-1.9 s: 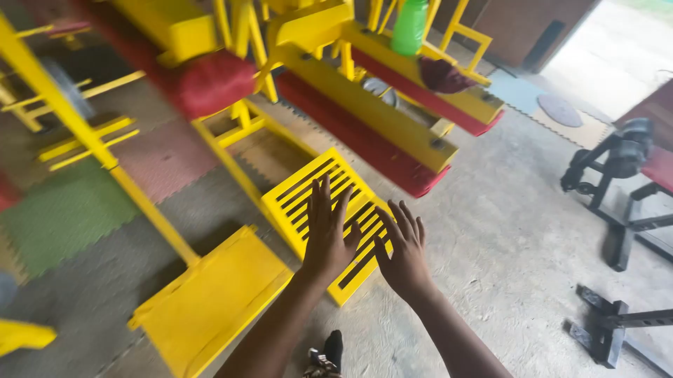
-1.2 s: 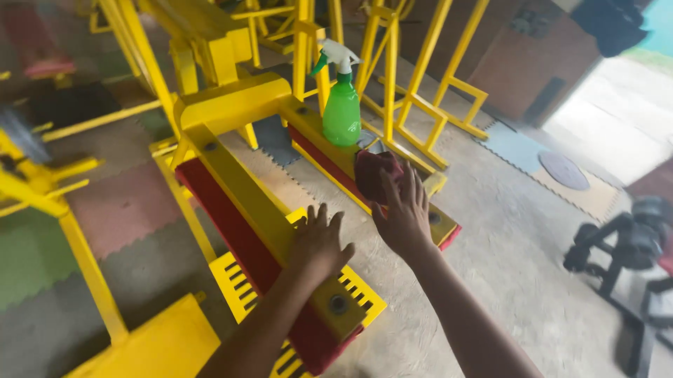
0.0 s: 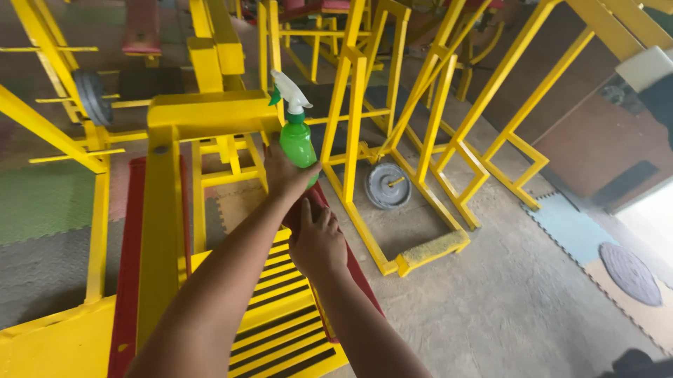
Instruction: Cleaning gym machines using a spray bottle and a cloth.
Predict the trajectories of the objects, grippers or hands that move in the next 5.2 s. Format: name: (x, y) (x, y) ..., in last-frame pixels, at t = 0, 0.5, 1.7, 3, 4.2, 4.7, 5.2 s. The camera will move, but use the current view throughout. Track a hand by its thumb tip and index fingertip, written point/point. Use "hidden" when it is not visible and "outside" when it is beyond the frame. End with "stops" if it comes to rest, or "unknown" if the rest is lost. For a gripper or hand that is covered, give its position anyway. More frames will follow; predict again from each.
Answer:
green spray bottle with white nozzle: (297, 139) (274, 170) (292, 225) (413, 363) (375, 356) (382, 311) (349, 270)
dark red and black cleaning cloth: (305, 208) (308, 195) (244, 201) (269, 293) (281, 312) (198, 297) (245, 299)
left hand: (319, 165)/(284, 142) (300, 193)/(274, 166) (286, 260)/(289, 199) (258, 283)/(268, 256) (283, 327)/(258, 290) (261, 312)/(230, 303) (292, 309)/(247, 294)
right hand: (294, 234)/(309, 198) (308, 203)/(305, 191) (279, 210)/(307, 192) (407, 325)/(382, 301) (352, 350)/(332, 335) (359, 312)/(328, 302) (316, 261)/(300, 250)

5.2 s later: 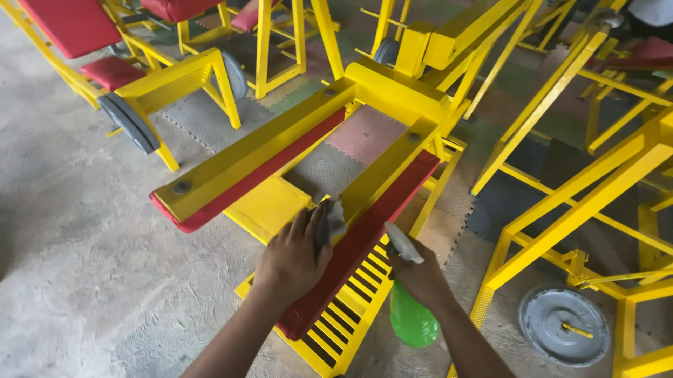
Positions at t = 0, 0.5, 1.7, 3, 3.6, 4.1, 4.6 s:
green spray bottle with white nozzle: (411, 294) (431, 266) (445, 205) (436, 204) (434, 191) (440, 197) (451, 197)
dark red and black cleaning cloth: (327, 224) (322, 206) (378, 199) (362, 218) (361, 206) (406, 167) (410, 159)
left hand: (329, 243)/(318, 203) (322, 229)/(312, 190) (395, 221)/(391, 188) (369, 246)/(382, 212) (371, 236)/(379, 196) (418, 196)/(423, 155) (418, 174)/(425, 146)
right hand: (393, 255)/(393, 236) (415, 232)/(413, 228) (429, 187)/(420, 161) (430, 184)/(432, 155) (430, 171)/(433, 140) (429, 183)/(430, 151) (432, 182)/(432, 150)

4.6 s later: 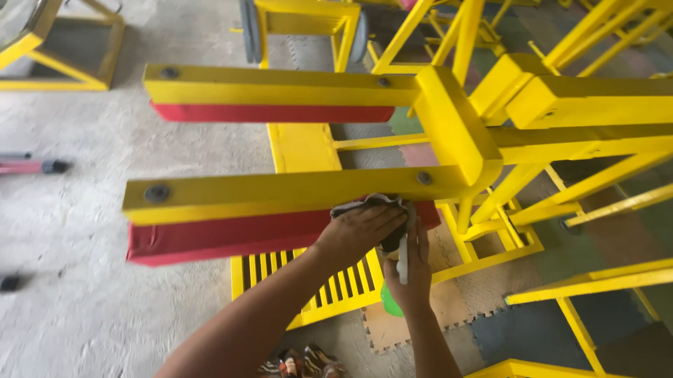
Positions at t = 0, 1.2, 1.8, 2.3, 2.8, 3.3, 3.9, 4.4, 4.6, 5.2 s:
green spray bottle with white nozzle: (394, 286) (292, 329) (272, 321) (355, 302) (389, 298) (376, 286) outside outside outside outside
dark red and black cleaning cloth: (376, 216) (137, 220) (244, 199) (337, 195) (385, 187) (404, 195) (490, 350) outside outside outside
left hand: (375, 237)/(401, 213) (144, 233)/(135, 209) (258, 223)/(255, 178) (346, 225)/(351, 183) (393, 215)/(410, 181) (412, 198)/(412, 185) (503, 340)/(505, 339) outside outside outside
right hand: (389, 256)/(410, 223) (301, 294)/(313, 265) (266, 265)/(281, 245) (362, 253)/(361, 247) (410, 253)/(405, 248) (399, 251)/(405, 243) outside outside outside outside

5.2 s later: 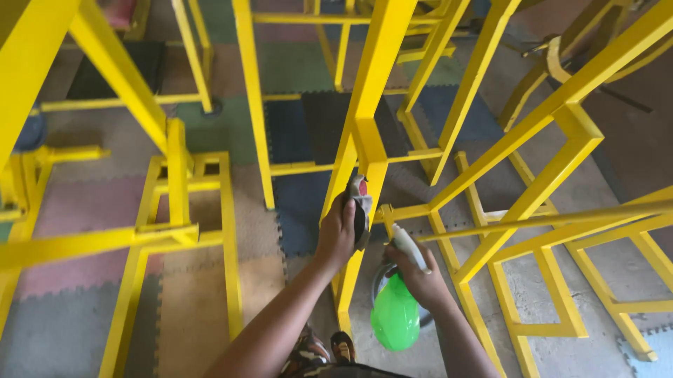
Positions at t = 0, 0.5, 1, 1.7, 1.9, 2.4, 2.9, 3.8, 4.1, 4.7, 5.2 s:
green spray bottle with white nozzle: (399, 297) (376, 246) (387, 260) (401, 253) (402, 251) (402, 252) (404, 256) (317, 240) (236, 238) (159, 237) (83, 223)
dark red and black cleaning cloth: (359, 208) (373, 141) (387, 153) (378, 138) (369, 138) (362, 178) (359, 149) (286, 183) (231, 188) (119, 179) (18, 142)
left hand: (352, 199)/(352, 190) (379, 152)/(382, 132) (399, 173)/(404, 157) (396, 149)/(380, 124) (389, 154)/(380, 129) (350, 190)/(369, 184) (348, 165)/(360, 153) (277, 188)/(275, 176) (221, 209)/(227, 194) (197, 231)/(160, 194) (103, 214)/(53, 165)
right hand: (393, 248)/(392, 241) (378, 203)/(377, 201) (384, 225)/(386, 220) (391, 227)/(391, 219) (390, 226)/(389, 217) (392, 227)/(391, 219) (396, 231)/(395, 219) (303, 217)/(297, 207) (226, 219)/(220, 195) (105, 218)/(106, 194) (84, 196)/(9, 151)

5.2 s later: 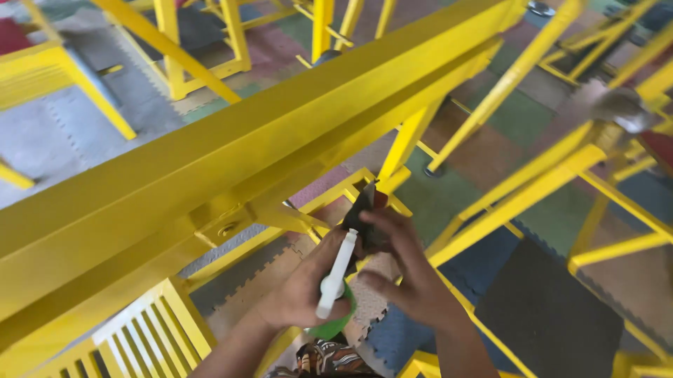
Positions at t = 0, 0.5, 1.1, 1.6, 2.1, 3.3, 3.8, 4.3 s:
green spray bottle with white nozzle: (332, 299) (314, 303) (150, 319) (123, 333) (125, 327) (78, 349) outside outside
dark red and black cleaning cloth: (365, 215) (347, 215) (284, 60) (252, 127) (114, 184) (291, 106) (139, 175) outside
left hand: (346, 302)/(362, 245) (332, 299)/(331, 231) (171, 283)/(137, 216) (166, 291)/(115, 221) (176, 295)/(113, 218) (46, 307)/(25, 298) (11, 356)/(2, 310) outside
right hand: (354, 290)/(357, 226) (362, 214)/(368, 202) (296, 120)/(302, 68) (242, 134)/(255, 90) (115, 186)/(127, 167) (306, 104)/(302, 92) (156, 175)/(157, 156) outside

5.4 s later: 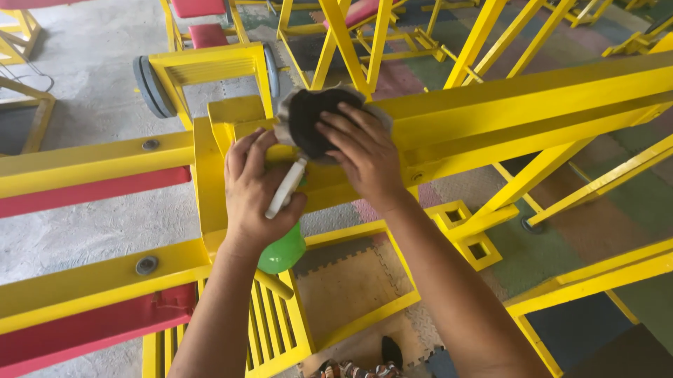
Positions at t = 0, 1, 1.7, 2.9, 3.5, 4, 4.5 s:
green spray bottle with white nozzle: (282, 229) (463, 176) (530, 119) (470, 142) (458, 146) (457, 161) (461, 160)
dark red and black cleaning cloth: (324, 123) (497, 100) (517, 105) (496, 113) (496, 125) (532, 105) (537, 98)
left hand: (295, 196)/(299, 172) (477, 155)/(484, 131) (536, 78)/(537, 60) (473, 76)/(458, 70) (476, 116)/(477, 96) (492, 137)/(494, 115) (498, 138)/(504, 118)
right hand: (328, 150)/(321, 123) (500, 112)/(497, 91) (518, 117)/(521, 99) (468, 209)/(483, 125) (486, 164)/(501, 124) (509, 123)/(505, 101) (524, 113)/(521, 98)

